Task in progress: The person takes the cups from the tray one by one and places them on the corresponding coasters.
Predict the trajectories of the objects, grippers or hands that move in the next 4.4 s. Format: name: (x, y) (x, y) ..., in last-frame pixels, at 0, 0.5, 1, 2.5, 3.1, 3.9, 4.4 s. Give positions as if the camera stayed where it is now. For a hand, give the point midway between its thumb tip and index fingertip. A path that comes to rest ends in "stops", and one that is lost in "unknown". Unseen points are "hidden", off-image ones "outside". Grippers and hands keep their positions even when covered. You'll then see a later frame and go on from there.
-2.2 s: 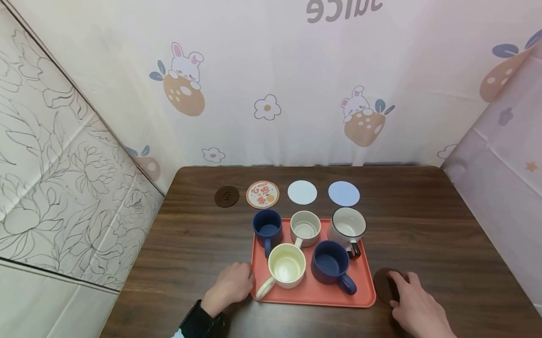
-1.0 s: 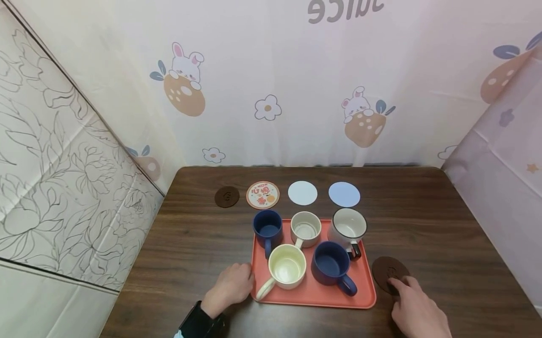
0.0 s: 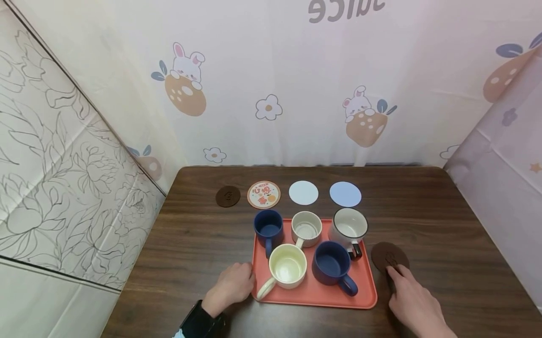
dark brown round coaster: (390, 258) (388, 249) (387, 240) (386, 210) (385, 199) (385, 195) (384, 195)
right hand: (403, 284) (401, 274) (400, 265) (400, 230) (398, 219) (398, 213) (396, 210)

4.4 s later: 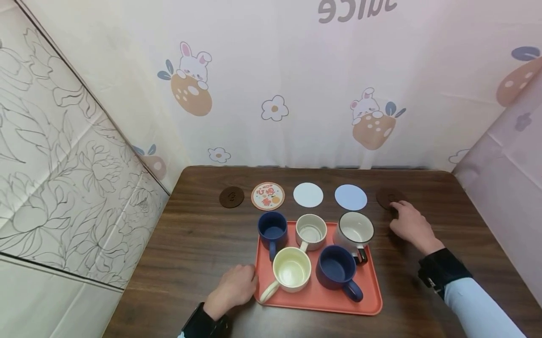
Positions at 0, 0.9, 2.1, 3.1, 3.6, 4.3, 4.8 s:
left hand: (266, 284) (280, 258) (276, 257) stops
right hand: (403, 215) (382, 274) stops

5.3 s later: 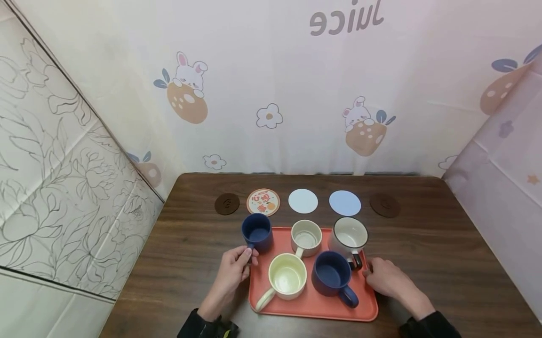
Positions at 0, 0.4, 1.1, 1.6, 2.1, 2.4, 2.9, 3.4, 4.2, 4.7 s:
small navy blue mug: (257, 232) (251, 226) (234, 214) (228, 207) (226, 204) (224, 199) (223, 194) stops
left hand: (261, 254) (254, 246) (237, 232) (232, 224) (229, 219) (227, 213) (226, 207) stops

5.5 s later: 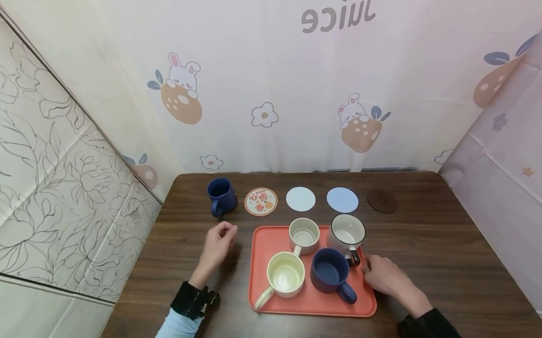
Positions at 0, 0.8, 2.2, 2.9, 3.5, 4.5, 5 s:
small off-white cup: (304, 235) (304, 235) (304, 235) (304, 234) (301, 234) (299, 236) (292, 227)
left hand: (241, 230) (276, 254) (304, 254) (301, 251) (294, 246) (294, 249) (289, 242)

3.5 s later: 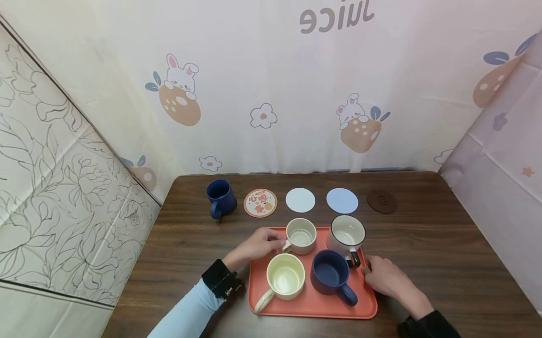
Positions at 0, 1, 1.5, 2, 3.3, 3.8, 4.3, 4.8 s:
small off-white cup: (301, 236) (299, 238) (291, 228) (278, 212) (259, 197) stops
left hand: (294, 247) (294, 251) (289, 243) (281, 229) (268, 210) stops

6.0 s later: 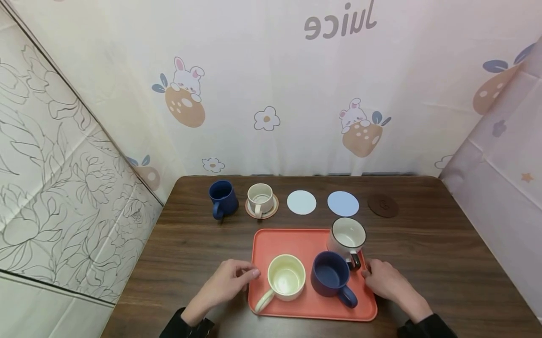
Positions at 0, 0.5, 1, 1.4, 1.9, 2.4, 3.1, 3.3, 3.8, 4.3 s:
pale yellow mug: (286, 277) (286, 277) (286, 277) (287, 278) (286, 278) (285, 278) (286, 275) (284, 267) (281, 240) (286, 221)
left hand: (269, 276) (275, 296) (272, 306) (275, 311) (273, 307) (273, 307) (275, 305) (277, 299) (284, 273) (294, 250)

